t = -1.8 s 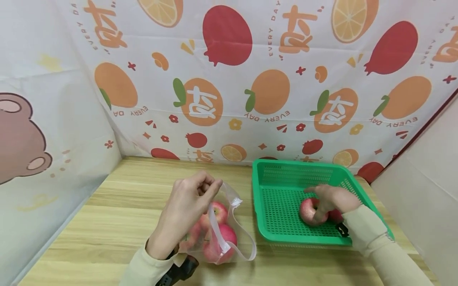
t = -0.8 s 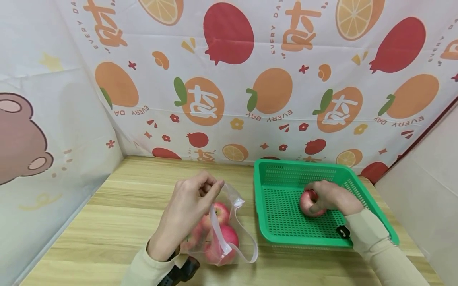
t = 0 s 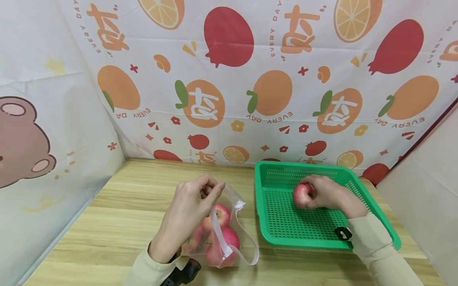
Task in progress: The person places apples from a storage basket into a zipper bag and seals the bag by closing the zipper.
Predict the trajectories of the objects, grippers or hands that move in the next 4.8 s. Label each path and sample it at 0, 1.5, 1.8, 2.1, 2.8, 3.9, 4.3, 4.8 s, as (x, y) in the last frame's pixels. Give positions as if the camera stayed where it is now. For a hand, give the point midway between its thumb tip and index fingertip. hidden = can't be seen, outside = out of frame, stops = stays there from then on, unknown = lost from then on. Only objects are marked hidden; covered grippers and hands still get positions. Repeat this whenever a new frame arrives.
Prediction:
red apple: (304, 196) (307, 179) (307, 178) (306, 179) (307, 183) (306, 192) (301, 195) (290, 203)
left hand: (210, 191) (211, 192) (211, 192) (212, 192) (217, 196) stops
right hand: (291, 196) (296, 181) (296, 180) (297, 184) (299, 190) (299, 199) (293, 204) (283, 212)

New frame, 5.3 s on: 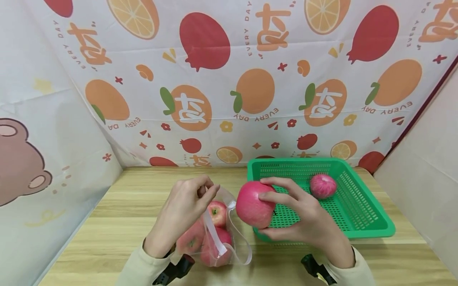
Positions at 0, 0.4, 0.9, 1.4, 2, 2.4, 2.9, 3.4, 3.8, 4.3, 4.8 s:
clear zipper bag: (214, 231) (211, 234) (208, 241) (205, 251) (204, 247) (203, 246) (202, 246) (203, 245) stops
red apple: (255, 204) (238, 213) (228, 220) (221, 230) (218, 236) (216, 236) (213, 236) (210, 238) (201, 231) (196, 230) (196, 230)
left hand: (204, 193) (202, 191) (201, 193) (198, 196) (199, 194) (199, 193) (198, 194) (198, 194) (196, 195) (195, 198) (195, 200)
right hand: (247, 216) (230, 225) (221, 232) (213, 242) (206, 246) (207, 243) (202, 245) (202, 243) (203, 238) (214, 223) (227, 205)

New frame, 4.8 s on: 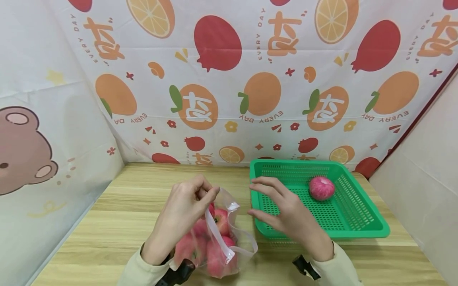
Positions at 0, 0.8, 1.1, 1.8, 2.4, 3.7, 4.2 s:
right hand: (236, 201) (258, 188) (275, 180) (289, 165) (300, 157) (304, 156) (300, 167)

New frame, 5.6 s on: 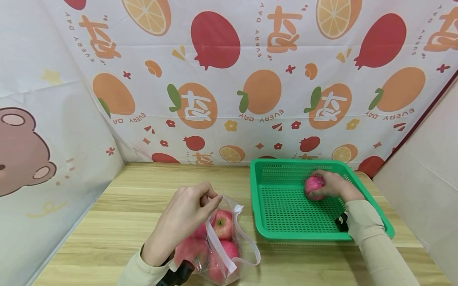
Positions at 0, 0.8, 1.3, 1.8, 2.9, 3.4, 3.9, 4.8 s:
pink striped apple: (316, 188) (314, 188) (310, 189) (304, 189) (301, 174) (300, 170) (298, 166) (291, 160)
right hand: (300, 186) (298, 187) (293, 187) (289, 186) (290, 172) (288, 168) (287, 166) (281, 160)

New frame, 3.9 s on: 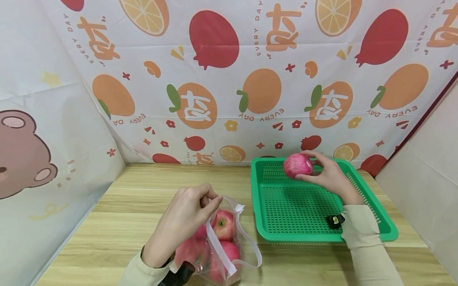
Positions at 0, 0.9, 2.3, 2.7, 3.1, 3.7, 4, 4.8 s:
pink striped apple: (298, 166) (291, 160) (285, 160) (283, 160) (281, 162) (279, 169) (277, 176) (275, 190)
right hand: (287, 165) (282, 160) (279, 161) (278, 162) (276, 165) (276, 174) (274, 182) (272, 200)

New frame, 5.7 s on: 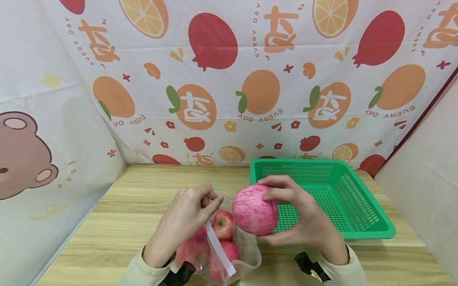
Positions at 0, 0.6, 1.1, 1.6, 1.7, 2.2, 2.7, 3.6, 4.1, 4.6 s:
pink striped apple: (255, 210) (245, 218) (239, 225) (235, 228) (234, 229) (232, 230) (229, 231) (227, 234) stops
right hand: (250, 218) (237, 228) (233, 234) (226, 238) (226, 239) (221, 242) (217, 243) (214, 249) (222, 237) (231, 211)

